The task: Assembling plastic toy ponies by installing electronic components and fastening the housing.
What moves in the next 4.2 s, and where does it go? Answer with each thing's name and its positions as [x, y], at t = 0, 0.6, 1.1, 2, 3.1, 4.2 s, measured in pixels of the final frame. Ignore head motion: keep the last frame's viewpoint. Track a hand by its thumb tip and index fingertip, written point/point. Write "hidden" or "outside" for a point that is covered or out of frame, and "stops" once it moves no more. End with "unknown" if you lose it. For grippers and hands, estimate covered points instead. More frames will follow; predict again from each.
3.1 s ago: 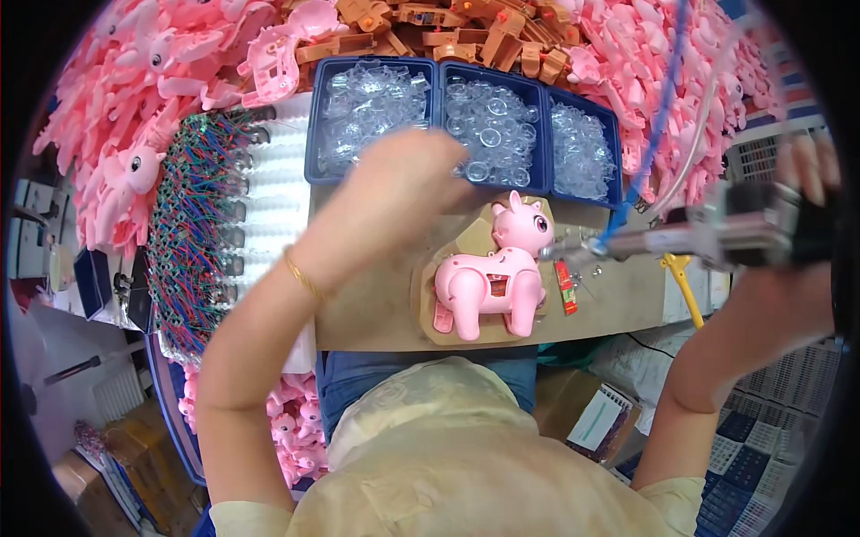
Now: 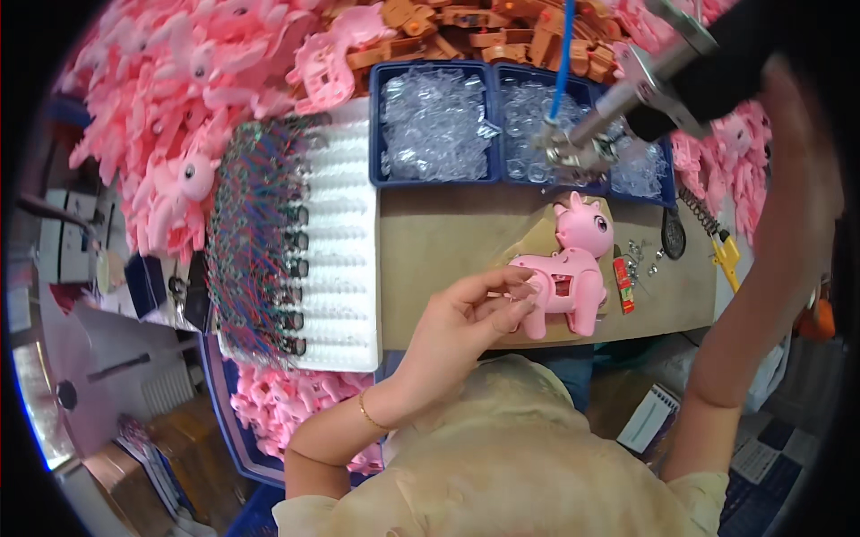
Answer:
black hanging electric screwdriver: [685, 83] [641, 45] stops
assembled pink toy pony: [567, 273] [548, 272] [540, 259] [510, 290] [516, 298] [475, 328]
small clear plastic piece: [517, 291] [542, 289] hidden hidden hidden hidden
left hand: [522, 309]/[529, 283] [522, 320]/[528, 252] [509, 325]/[521, 281] [485, 309]/[516, 283] [534, 375]/[517, 294] [478, 383]/[489, 326]

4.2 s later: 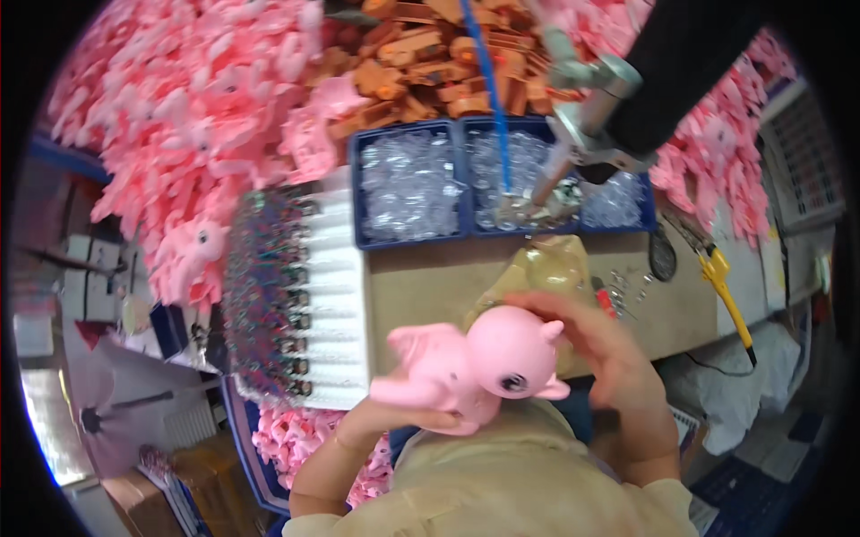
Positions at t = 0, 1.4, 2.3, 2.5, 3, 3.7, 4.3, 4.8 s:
pink pony half shell: hidden hidden [569, 291] [531, 311] [521, 308] stops
orange motor gearbox: hidden hidden hidden hidden [448, 316] [522, 335] [530, 314] [533, 391]
left hand: [459, 419]/[474, 367] [400, 181]/[398, 187] [413, 72]/[397, 50] [395, 86]/[380, 54] [434, 320]/[424, 276] [514, 363]/[506, 331] [503, 355]/[505, 307] [509, 414]/[525, 373]
right hand: [571, 385]/[522, 314] [611, 83]/[617, 64] [559, 361]/[557, 339] [521, 400]/[515, 351] [478, 362]/[481, 306] [558, 356]/[559, 336] [546, 325]/[541, 325] [551, 405]/[550, 366]

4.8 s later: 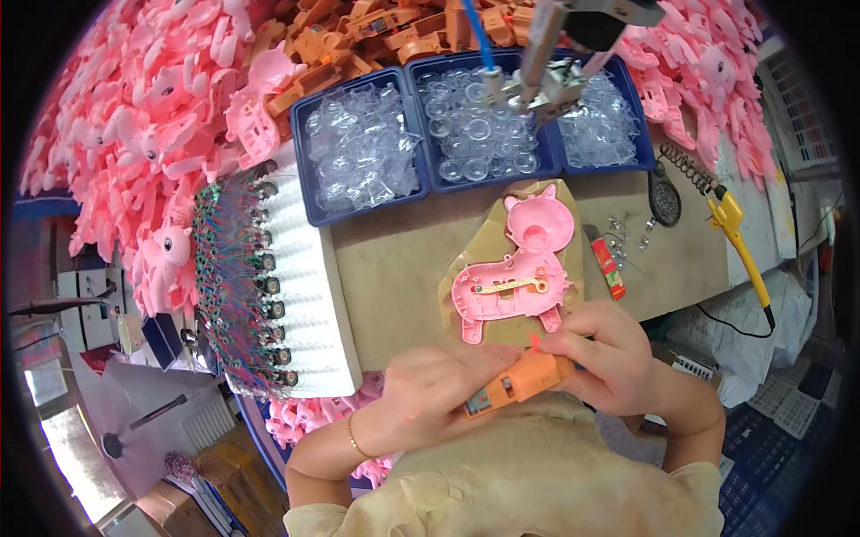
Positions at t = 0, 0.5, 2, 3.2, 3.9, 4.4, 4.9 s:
orange motor gearbox: [517, 380] [536, 283] [528, 285] stops
wire harness with speaker: hidden hidden hidden [420, 319] [461, 353] [415, 306] [420, 306]
left hand: [502, 394]/[515, 350] [528, 321]/[504, 272] [249, 262]/[244, 268] [366, 315]/[368, 294] [456, 369]/[457, 352] [429, 346]/[425, 332] [454, 344]/[445, 338]
right hand: [548, 384]/[543, 341] [586, 270]/[569, 231] [603, 257]/[598, 252] [486, 349]/[485, 276] [519, 269]/[508, 240] [514, 381]/[510, 337] [478, 353]/[473, 336]

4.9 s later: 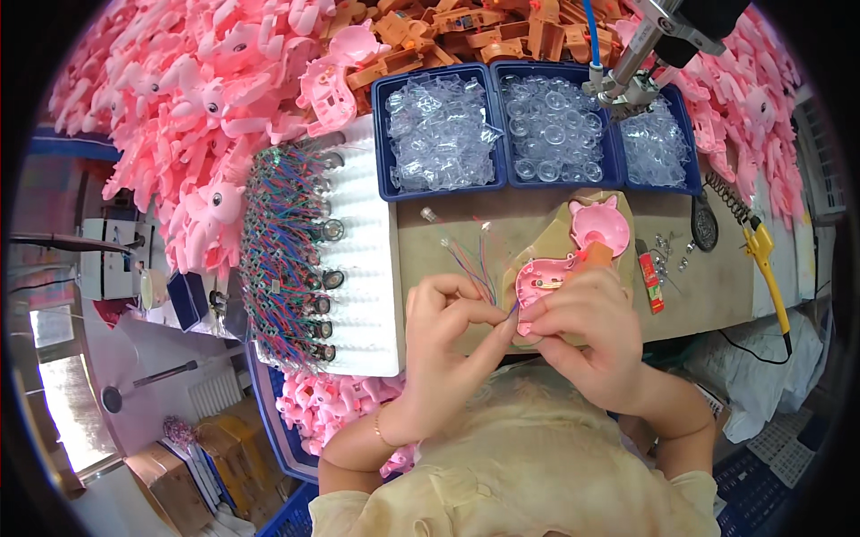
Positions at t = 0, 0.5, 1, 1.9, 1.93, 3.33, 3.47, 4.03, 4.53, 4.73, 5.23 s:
wire harness with speaker: [484, 289] [483, 292] [509, 370] [510, 305] stops
yellow soldering iron: [758, 244] [758, 244] [758, 244] [759, 232] [759, 233] [652, 408] [652, 405] [642, 404] [626, 392] [620, 394] [643, 396]
left hand: [509, 331]/[502, 323] [490, 320]/[495, 324] [498, 380]/[490, 379] [532, 328]/[531, 317] [529, 331]/[529, 319] [547, 327]/[547, 327] [551, 321]/[551, 318] stops
right hand: [536, 339]/[536, 320] [553, 316]/[547, 305] [502, 346]/[504, 329] [763, 253]/[775, 226] [763, 253]/[774, 225] [645, 449]/[647, 397] [636, 453]/[672, 408] [629, 444]/[643, 399] [617, 430]/[635, 398] [617, 436]/[622, 391] [629, 438]/[660, 400]

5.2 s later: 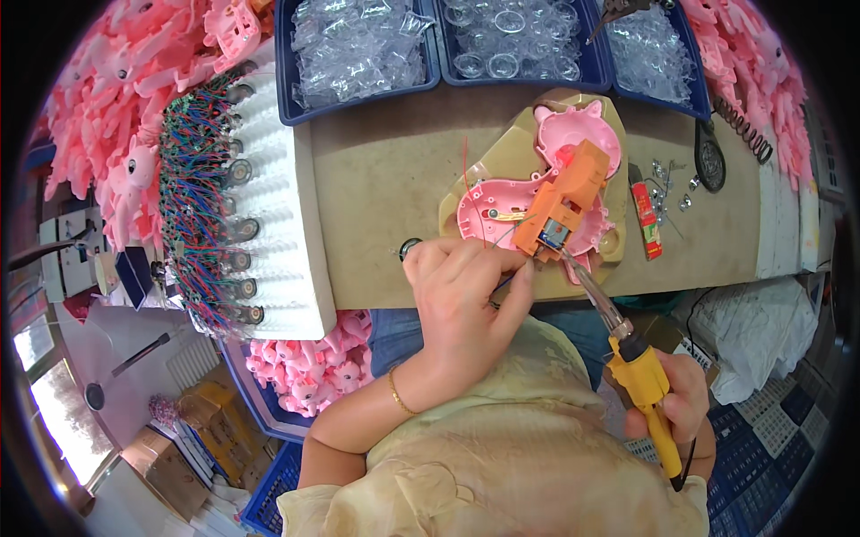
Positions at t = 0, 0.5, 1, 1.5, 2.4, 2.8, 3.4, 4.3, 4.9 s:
wire harness with speaker: [470, 242] [504, 229] [502, 222] [506, 218] [499, 247] [506, 279] stops
yellow soldering iron: [638, 372] [674, 345] [645, 355] [630, 355] [678, 343] [665, 355] [636, 362] [625, 366] [625, 371]
left hand: [523, 269]/[521, 266] [513, 261]/[509, 256] [522, 258]/[518, 262] [522, 260]/[521, 260] [518, 267]/[505, 200] [527, 277]/[530, 266] stops
right hand: [616, 420]/[661, 384] [658, 416]/[712, 367] [629, 415]/[681, 378] [620, 411]/[655, 389] [655, 427]/[717, 369] [646, 426]/[711, 372] [623, 419]/[672, 378] [610, 431]/[640, 388] [600, 423]/[651, 395]

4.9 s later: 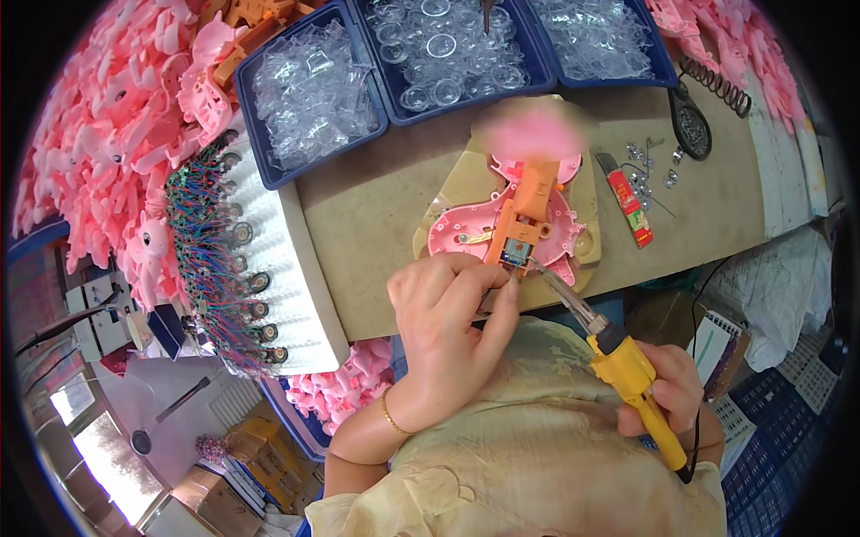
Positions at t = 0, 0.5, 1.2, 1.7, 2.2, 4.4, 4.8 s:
orange motor gearbox: [524, 220] [524, 220] [495, 230] [492, 221] [492, 221] [484, 217] [600, 270]
wire harness with speaker: [486, 298] [473, 300] [476, 293] [483, 280] [485, 280] [398, 263] [488, 216]
yellow soldering iron: [622, 367] [689, 313] [702, 282] [661, 335] [635, 331] [769, 145] [769, 145]
left hand: [503, 287]/[501, 285] [417, 295]/[407, 252] [457, 255]/[462, 236] [505, 262]/[498, 259] [510, 262]/[504, 262] [385, 290]/[377, 286] [465, 292]/[458, 268]
right hand: [605, 420]/[648, 390] [682, 383]/[720, 320] [710, 339]/[732, 286] [660, 420]/[704, 348] [633, 392]/[661, 339] [545, 214]/[541, 190] [615, 302]/[618, 318]

